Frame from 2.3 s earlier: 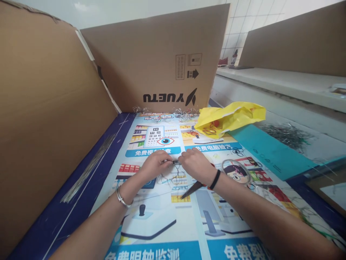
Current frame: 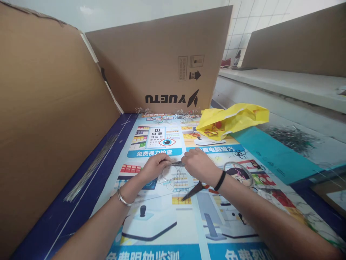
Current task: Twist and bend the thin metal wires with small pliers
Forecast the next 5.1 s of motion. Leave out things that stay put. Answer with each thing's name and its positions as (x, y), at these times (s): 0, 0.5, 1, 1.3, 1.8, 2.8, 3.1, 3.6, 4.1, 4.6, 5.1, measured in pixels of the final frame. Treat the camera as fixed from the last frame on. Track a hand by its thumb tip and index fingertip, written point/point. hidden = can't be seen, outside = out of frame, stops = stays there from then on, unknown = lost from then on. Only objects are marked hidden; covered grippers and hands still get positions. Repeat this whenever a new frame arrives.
looped thin wire flower: (173, 175) (173, 175) (173, 174) (173, 174) (175, 177) (177, 179) (176, 179) (175, 180) (175, 183) (176, 183) (174, 179)
right hand: (188, 163)/(188, 166) (186, 164)/(187, 166) (186, 164)/(187, 167) (187, 160)/(188, 162) (190, 163)/(191, 167) (189, 163)/(191, 166) (187, 163)/(189, 165) (189, 162)/(190, 164) (191, 168)/(191, 173) (190, 166)/(191, 169) (189, 164)/(190, 168)

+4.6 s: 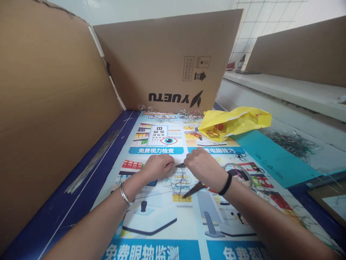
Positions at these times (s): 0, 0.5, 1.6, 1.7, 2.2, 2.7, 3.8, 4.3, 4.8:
looped thin wire flower: (177, 181) (175, 177) (174, 173) (174, 174) (175, 173) (174, 173) (173, 172) stops
left hand: (171, 163)/(170, 168) (172, 160)/(171, 163) (169, 160)/(169, 163) (169, 160)/(169, 163) (169, 160)/(170, 162) (169, 160)/(170, 161) (169, 160)/(174, 161) (170, 158)/(171, 159) (169, 158)/(171, 158)
right hand: (191, 165)/(192, 168) (190, 163)/(191, 167) (189, 162)/(189, 165) stops

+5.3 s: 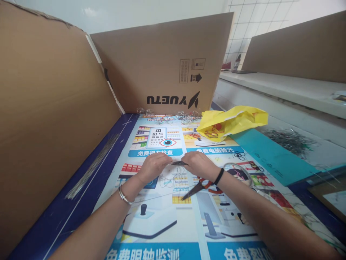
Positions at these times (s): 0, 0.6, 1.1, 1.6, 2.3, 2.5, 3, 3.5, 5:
right hand: (184, 163)/(186, 165) (186, 164)/(186, 166) (191, 162)/(189, 164) (192, 161)/(191, 163) (188, 159)/(188, 162) (188, 160)/(188, 162) (187, 164)/(186, 165) (185, 166)/(186, 168) (187, 166)/(186, 170)

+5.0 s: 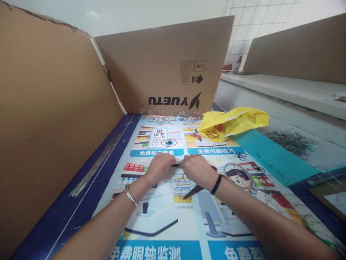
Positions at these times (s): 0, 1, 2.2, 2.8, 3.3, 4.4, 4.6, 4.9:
small dark pliers: (181, 165) (190, 158) (196, 179) (195, 175) (193, 166) (185, 155) stops
looped thin wire flower: (176, 177) (173, 166) (178, 173) (173, 167) (175, 171) (173, 167) stops
left hand: (173, 163)/(174, 165) (164, 154)/(166, 156) (176, 170)/(176, 173) (184, 191)/(189, 189) (178, 171)/(185, 172) (165, 154)/(166, 156) (166, 154)/(166, 160) (168, 155)/(168, 160)
right hand: (188, 166)/(187, 170) (197, 159)/(197, 159) (201, 178)/(200, 178) (202, 173)/(201, 174) (199, 168)/(199, 168) (190, 155)/(191, 157) stops

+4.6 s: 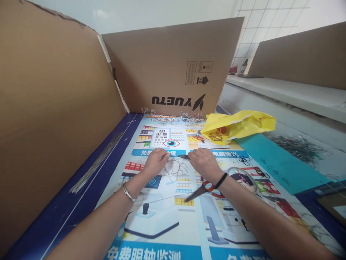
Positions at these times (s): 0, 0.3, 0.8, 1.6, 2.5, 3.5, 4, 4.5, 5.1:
small dark pliers: (187, 157) (185, 156) (185, 157) (185, 158) (185, 157) (183, 163) stops
looped thin wire flower: (174, 168) (175, 168) (175, 169) (175, 169) (176, 172) (177, 174) stops
left hand: (168, 154)/(168, 160) (171, 155)/(170, 161) (171, 155)/(170, 162) (171, 158)/(171, 162) (175, 160)/(174, 160) (173, 160)/(174, 161) (172, 160)/(173, 162) stops
right hand: (191, 157)/(191, 159) (190, 157)/(190, 159) (190, 157)/(190, 159) (189, 157)/(190, 160) (188, 159)/(189, 160) (188, 165)/(188, 166) stops

